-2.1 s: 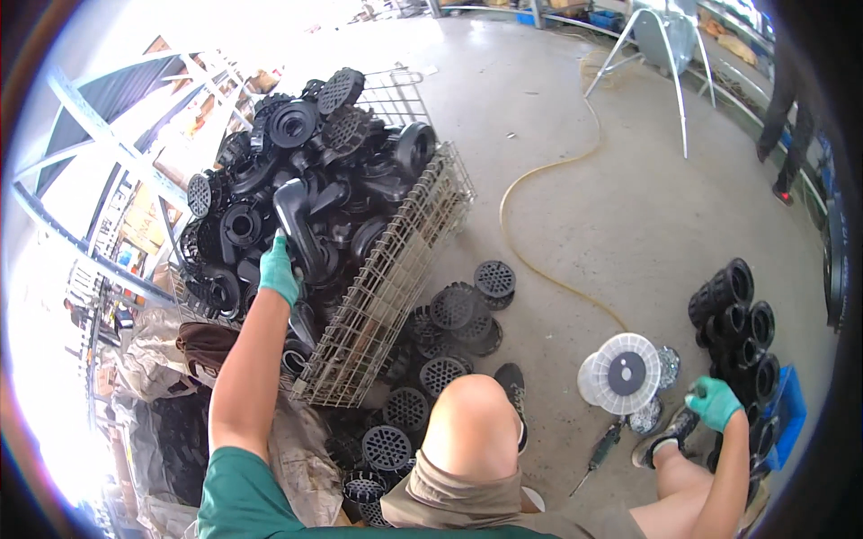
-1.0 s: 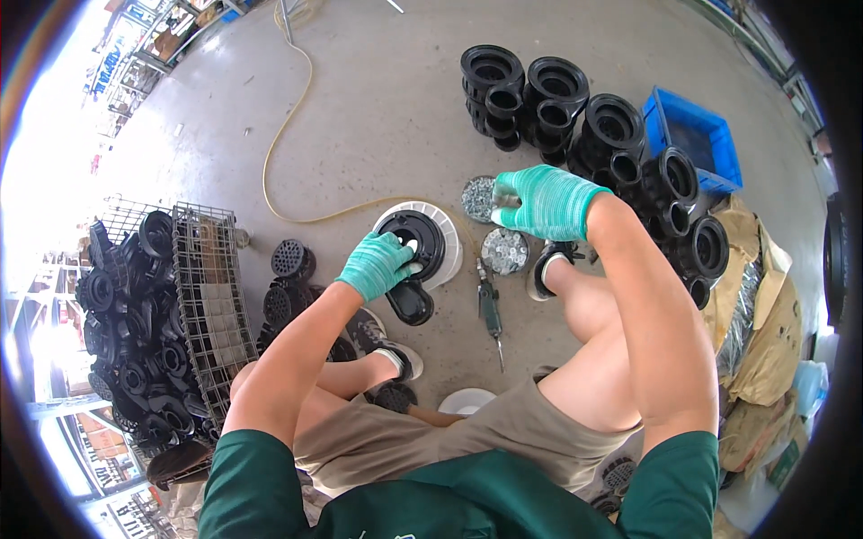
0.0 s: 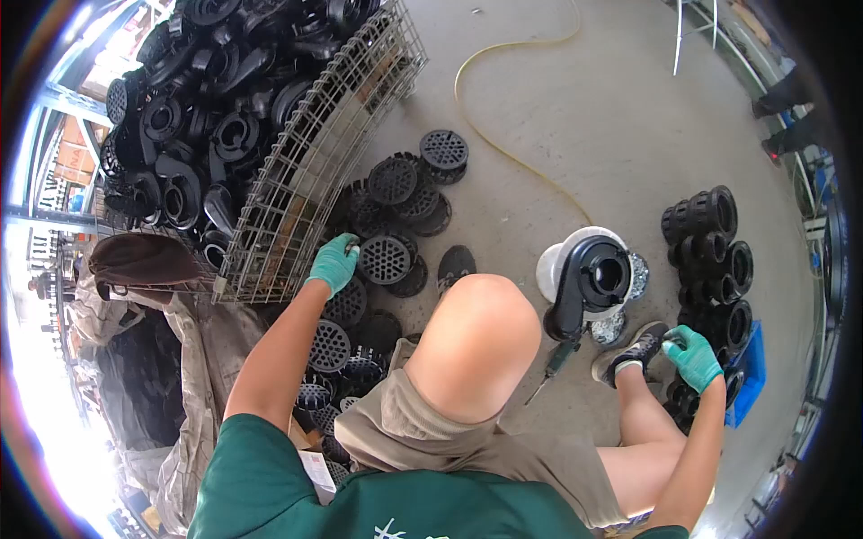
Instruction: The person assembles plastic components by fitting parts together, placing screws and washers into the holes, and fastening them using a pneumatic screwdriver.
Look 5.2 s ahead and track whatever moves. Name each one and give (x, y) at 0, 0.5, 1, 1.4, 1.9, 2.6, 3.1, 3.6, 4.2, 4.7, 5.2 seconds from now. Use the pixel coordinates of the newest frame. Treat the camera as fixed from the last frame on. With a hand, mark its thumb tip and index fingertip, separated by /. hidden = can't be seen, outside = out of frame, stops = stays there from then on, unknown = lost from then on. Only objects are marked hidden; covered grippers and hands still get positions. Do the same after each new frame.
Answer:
round black perforated strainer cover: (392, 181) (392, 181) (392, 181) (419, 189) (390, 206) (651, 272) (630, 274) (622, 275) (620, 274) (623, 276) (627, 278)
left hand: (355, 248)/(354, 238) (360, 261)/(356, 246) (376, 228)/(373, 215) (389, 213)/(380, 186) (370, 171)/(379, 177) (626, 287)/(621, 211) (581, 300)/(603, 236) (578, 299)/(595, 223) (569, 296)/(592, 223) (569, 295)/(596, 225) (573, 297)/(597, 228)
right hand: (667, 347)/(669, 337) (672, 337)/(672, 331) (672, 340)/(673, 333) (673, 337)/(674, 330) (679, 341)/(680, 332) (649, 270)/(637, 265) (626, 279)/(630, 284) (612, 285)/(624, 280) stops

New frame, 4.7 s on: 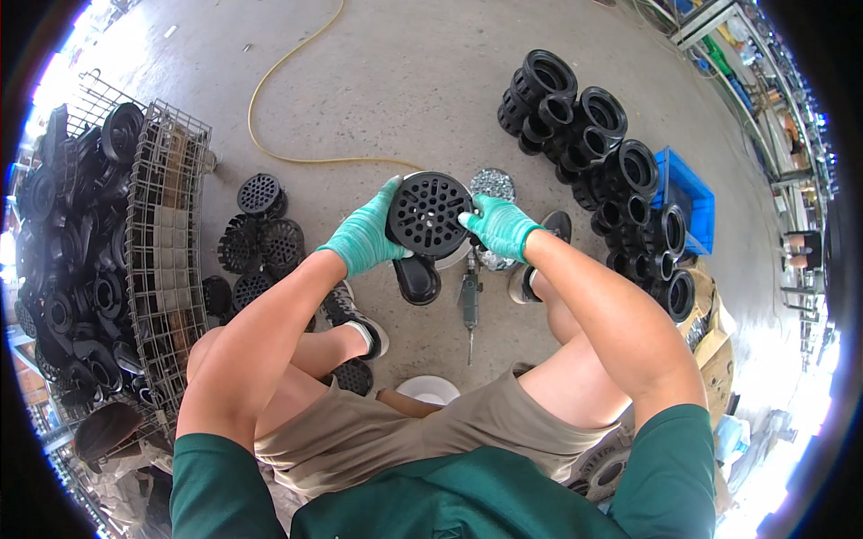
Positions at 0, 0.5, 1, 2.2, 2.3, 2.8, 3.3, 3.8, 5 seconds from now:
small bunch of metal washers: hidden hidden hidden (512, 248) (515, 247) (516, 236) (464, 263) (460, 268) (377, 189)
left hand: (415, 257)/(403, 178) (416, 258)/(404, 180) (384, 205)/(399, 132) (408, 243)/(427, 186) (422, 249)/(442, 192) (466, 212)/(474, 217) (448, 204)/(490, 238) (445, 219)/(479, 239) (383, 180)/(402, 196)
right hand: (461, 219)/(471, 206) (461, 220)/(472, 206) (520, 236)/(519, 227) (514, 247)/(512, 244) (517, 246)/(516, 243) (522, 236)/(517, 233) (484, 261)/(482, 248) (493, 265)/(481, 253) (492, 208)/(490, 192)

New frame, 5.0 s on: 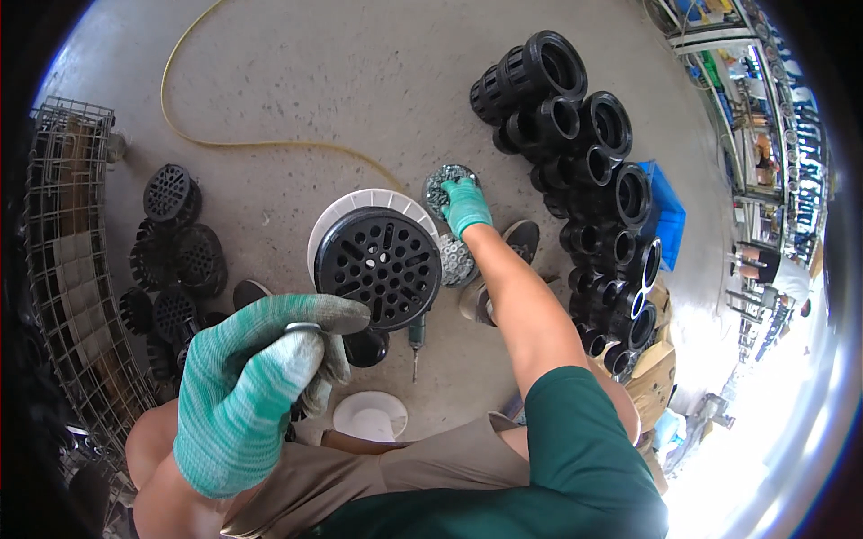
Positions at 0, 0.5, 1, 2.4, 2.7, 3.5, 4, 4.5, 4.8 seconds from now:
small bunch of metal washers: (303, 327) (300, 336) (325, 341) (397, 377) hidden hidden hidden hidden (345, 385)
silver hex-head screw: hidden hidden hidden (528, 326) (504, 370) (437, 384) (435, 386) (421, 377) (375, 336)
left hand: (314, 332)/(346, 318) (314, 341)/(349, 339) (334, 351)/(366, 337) (404, 358)/(427, 336) (414, 369)/(421, 337) (427, 386)/(430, 359) (430, 396)/(430, 361) (414, 390)/(418, 379) (364, 341)/(386, 353)
right hand: (444, 205)/(444, 185) (463, 201)/(459, 192) (447, 207)/(449, 196) (546, 335)/(521, 298) (528, 371)/(491, 341) (451, 400)/(441, 371) (446, 412)/(451, 383) (487, 383)/(470, 373) (476, 387)/(453, 373)

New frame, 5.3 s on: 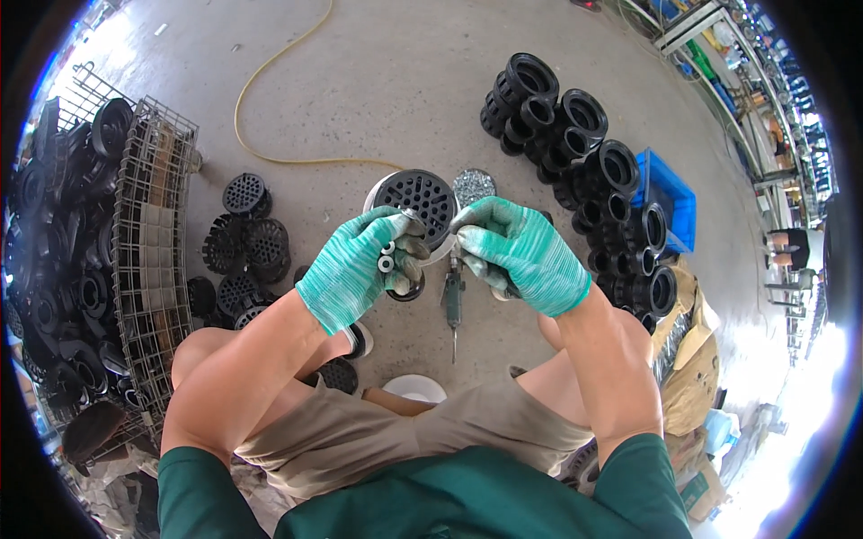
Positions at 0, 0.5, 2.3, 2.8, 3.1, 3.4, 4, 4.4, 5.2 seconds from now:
green pneumatic screwdriver with air hose: (453, 298) (453, 298) (624, 150) (582, 118) (564, 119) (549, 122) (532, 124) (524, 130) (511, 119)
small bunch of metal washers: (387, 257) (401, 283) hidden hidden hidden hidden hidden hidden hidden
silver hex-head screw: (409, 213) hidden (394, 163) (415, 201) (417, 187) (414, 176) (413, 170) (413, 177) (417, 167)
left hand: (401, 213)/(417, 225) (410, 237)/(432, 246) (391, 168)/(398, 167) (412, 205)/(416, 206) (416, 189)/(417, 197) (416, 187)/(413, 199) (408, 187)/(403, 177) (416, 186)/(407, 180) (411, 204)/(398, 173)
right hand: (466, 235)/(456, 233) (411, 282)/(398, 263) (611, 169)/(589, 152) (588, 84)/(573, 62) (558, 88)/(550, 72) (550, 91)/(542, 75) (514, 101)/(516, 90) (487, 118)/(497, 100) (471, 111)/(477, 91)

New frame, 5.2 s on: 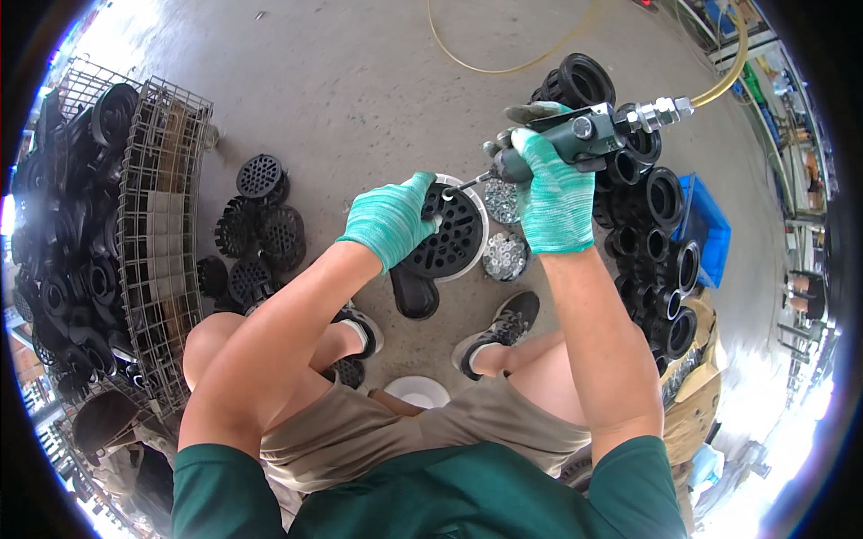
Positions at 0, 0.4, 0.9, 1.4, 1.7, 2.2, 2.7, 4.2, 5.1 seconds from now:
green pneumatic screwdriver with air hose: (564, 144) (551, 138) (563, 134) (540, 145) (484, 135) (493, 136) (489, 135) (605, 143) (645, 201)
left hand: (437, 219)/(426, 181) (430, 221)/(408, 183) (431, 219)/(409, 190) (431, 218)/(410, 190) (433, 217)/(417, 193) (430, 218)/(415, 190) (430, 217)/(414, 189) (404, 188)/(392, 180) (439, 251)/(453, 235)
right hand: (518, 134)/(529, 109) (504, 136)/(510, 110) (528, 123)/(535, 105) (483, 146)/(488, 118) (428, 168)/(426, 129) (438, 161)/(436, 129) (435, 162)/(433, 124) (553, 136)/(553, 95) (643, 178)/(640, 152)

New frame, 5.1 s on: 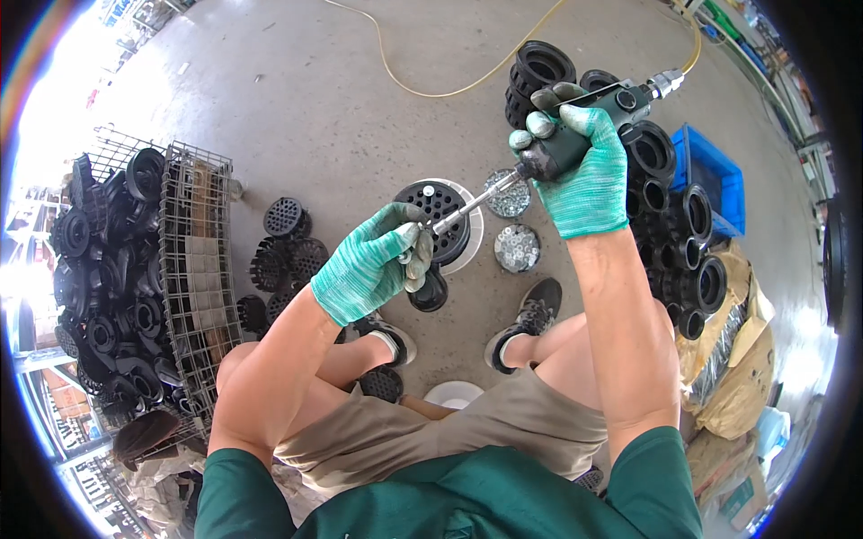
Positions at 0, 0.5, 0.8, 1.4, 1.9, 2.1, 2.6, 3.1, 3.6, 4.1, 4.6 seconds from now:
green pneumatic screwdriver with air hose: (583, 132) (570, 135) (563, 138) (566, 137) (564, 137) (564, 137) (571, 132) (567, 134) stops
small bunch of metal washers: (406, 256) (406, 254) (406, 255) (406, 259) (410, 254) (412, 252) (416, 248) (420, 238) (413, 217) (426, 221) (422, 221)
silver hex-head screw: (421, 226) (419, 222) (421, 227) (426, 231) (427, 227) (426, 226) (434, 206) (434, 214) (432, 215) (429, 217) (426, 220)
left hand: (413, 225)/(428, 213) (414, 219)/(429, 203) (427, 230)/(432, 209) (415, 228)/(439, 209) (429, 234)/(433, 204) (417, 225)/(435, 207) (413, 249)/(433, 217) (408, 226)/(430, 212) (401, 211)/(411, 209) (412, 221)/(422, 211) (408, 220)/(414, 209)
right hand: (570, 111)/(562, 92) (562, 107)/(559, 97) (552, 108)/(550, 105) (557, 103)/(550, 102) (556, 104)/(547, 105) (555, 104)/(547, 103) (574, 95)/(565, 97) (569, 97)/(560, 98) unknown

